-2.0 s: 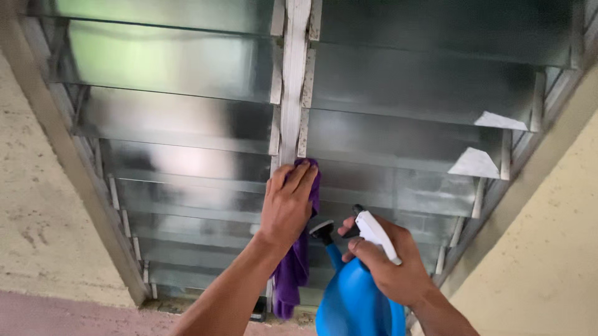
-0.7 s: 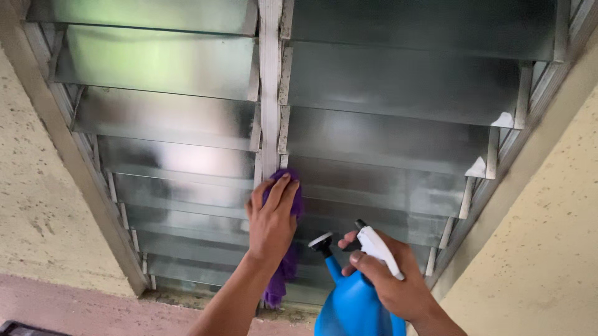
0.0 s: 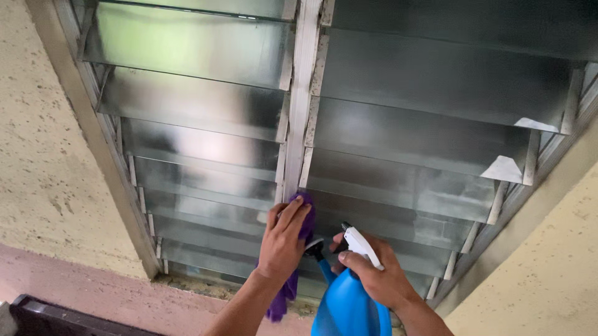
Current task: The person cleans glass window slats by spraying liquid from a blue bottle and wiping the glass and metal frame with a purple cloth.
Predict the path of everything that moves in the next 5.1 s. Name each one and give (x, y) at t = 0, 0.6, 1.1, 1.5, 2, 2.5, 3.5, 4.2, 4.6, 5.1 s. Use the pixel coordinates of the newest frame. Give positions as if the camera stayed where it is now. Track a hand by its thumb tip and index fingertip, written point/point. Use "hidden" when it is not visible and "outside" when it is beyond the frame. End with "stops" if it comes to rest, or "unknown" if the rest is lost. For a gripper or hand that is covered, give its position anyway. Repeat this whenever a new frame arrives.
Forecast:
purple cloth: (292, 261) (300, 266) (296, 257) (308, 261) (322, 268) (269, 248) (301, 253) (303, 251) (297, 252) (301, 207)
blue spray bottle: (351, 301) (360, 314) (362, 318) (361, 315) (370, 321) (351, 316) (350, 316) (348, 315) (351, 310) (355, 310)
left hand: (297, 239)/(307, 206) (304, 218)/(307, 189) (308, 221)/(316, 193) (311, 220)/(314, 195) (320, 241)/(334, 215) (289, 233)/(288, 210) (300, 208)/(297, 207) (296, 208)/(293, 209) (291, 203)/(284, 201) (306, 190)/(303, 164)
right hand: (345, 255)/(337, 246) (357, 277)/(348, 265) (359, 286)/(351, 275) (361, 283)/(354, 269) (376, 290)/(369, 277) (356, 284)/(346, 268) (354, 282)/(345, 268) (354, 284)/(347, 271) (357, 278)/(349, 261) (361, 282)/(353, 267)

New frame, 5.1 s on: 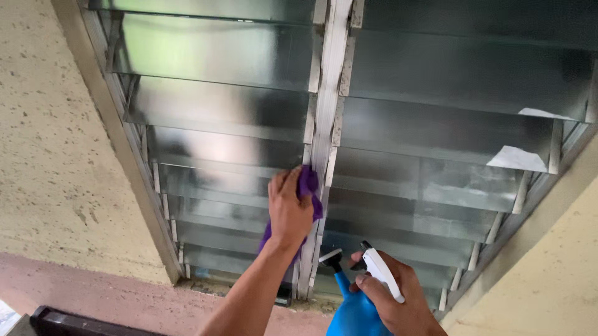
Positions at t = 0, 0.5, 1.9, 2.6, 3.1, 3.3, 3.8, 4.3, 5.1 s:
purple cloth: (303, 207) (300, 224) (321, 220) (319, 219) (352, 228) (358, 211) (460, 256) (450, 263) (471, 258)
blue spray bottle: (359, 308) (364, 305) (370, 307) (374, 306) (400, 316) (440, 319) outside outside outside
left hand: (307, 190)/(303, 166) (303, 189)/(302, 166) (317, 189)/(320, 160) (340, 187)/(341, 159) (366, 190)/(366, 160) (391, 197)/(394, 162) (494, 215)/(520, 185) (511, 205)/(503, 189) (511, 206)/(510, 187)
right hand: (365, 280)/(357, 265) (367, 270)/(358, 252) (374, 268)/(364, 252) (380, 271)/(371, 253) (408, 281)/(400, 262) (455, 279)/(446, 260) (536, 309)/(520, 287) (546, 311)/(532, 293) (529, 307)/(516, 290)

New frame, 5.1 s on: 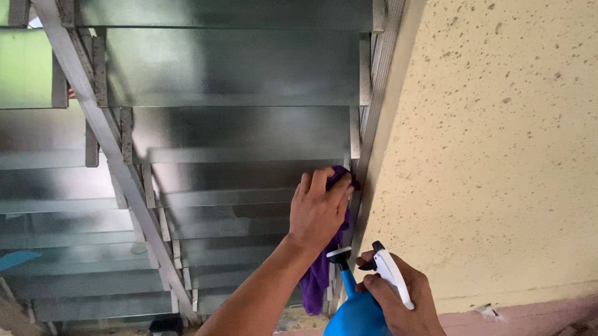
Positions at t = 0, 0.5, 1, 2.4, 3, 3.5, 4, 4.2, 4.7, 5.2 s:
purple cloth: (327, 245) (318, 247) (329, 250) (316, 251) (322, 255) (326, 248) (325, 253) (333, 248) (323, 255) (332, 236)
blue spray bottle: (361, 310) (377, 296) (381, 295) (377, 298) (375, 300) (371, 300) (372, 303) (369, 302) (367, 301) (385, 286)
left hand: (352, 192)/(349, 176) (347, 188)/(349, 170) (350, 186)/(350, 170) (341, 183)/(339, 171) (349, 187)/(350, 178) (349, 185)/(350, 177) (347, 194)/(348, 183) (353, 171)/(349, 161) (343, 195)/(346, 182) (363, 159)/(369, 138)
right hand: (372, 276)/(367, 263) (381, 237)/(369, 229) (389, 234)/(376, 232) (379, 236)/(370, 241) (376, 244)/(369, 250) (370, 243)/(366, 249) (371, 246)/(368, 250) (375, 244)/(372, 251) (372, 250)/(369, 249) (392, 218)/(382, 219)

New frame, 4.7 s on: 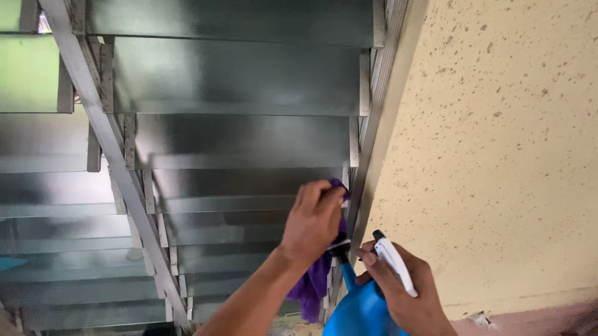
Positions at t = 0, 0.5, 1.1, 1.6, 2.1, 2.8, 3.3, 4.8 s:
purple cloth: (321, 259) (330, 241) (324, 225) (330, 228) (329, 233) (326, 253) (323, 267) (321, 281)
blue spray bottle: (364, 304) (381, 289) (388, 270) (385, 285) (387, 287) (385, 295) (382, 300) (371, 314)
left hand: (340, 201)/(343, 189) (359, 166)/(365, 146) (348, 142)/(349, 129) (356, 140)/(356, 127) (354, 158)/(361, 143) (340, 207)/(349, 190) (331, 225)/(341, 206) (329, 245)/(337, 227)
right hand: (369, 254)/(365, 254) (387, 222)/(378, 224) (380, 187)/(371, 194) (384, 214)/(375, 219) (387, 217)/(377, 221) (382, 233)/(374, 235) (379, 244)/(372, 245) (365, 262)/(364, 268)

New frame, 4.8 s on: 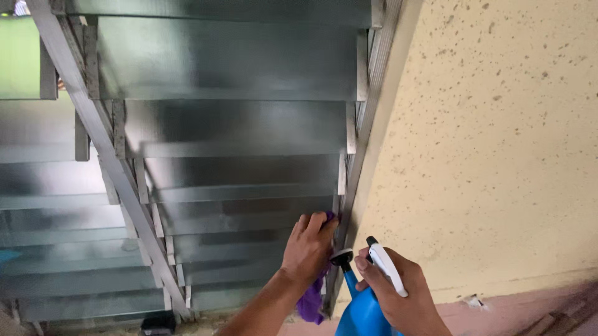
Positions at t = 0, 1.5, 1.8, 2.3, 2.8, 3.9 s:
purple cloth: (318, 275) (164, 286) (159, 283) (143, 297) (132, 276) (147, 292)
blue spray bottle: (368, 308) (237, 314) (226, 315) (197, 310) (192, 318) (200, 311)
left hand: (325, 239)/(334, 221) (166, 232)/(158, 224) (168, 235)/(159, 229) (145, 251)/(140, 243) (163, 228)/(158, 218) (162, 236)/(160, 227)
right hand: (362, 256)/(362, 262) (230, 271)/(243, 270) (223, 271)/(235, 269) (185, 267)/(191, 266) (188, 280)/(192, 276) (189, 265)/(195, 258)

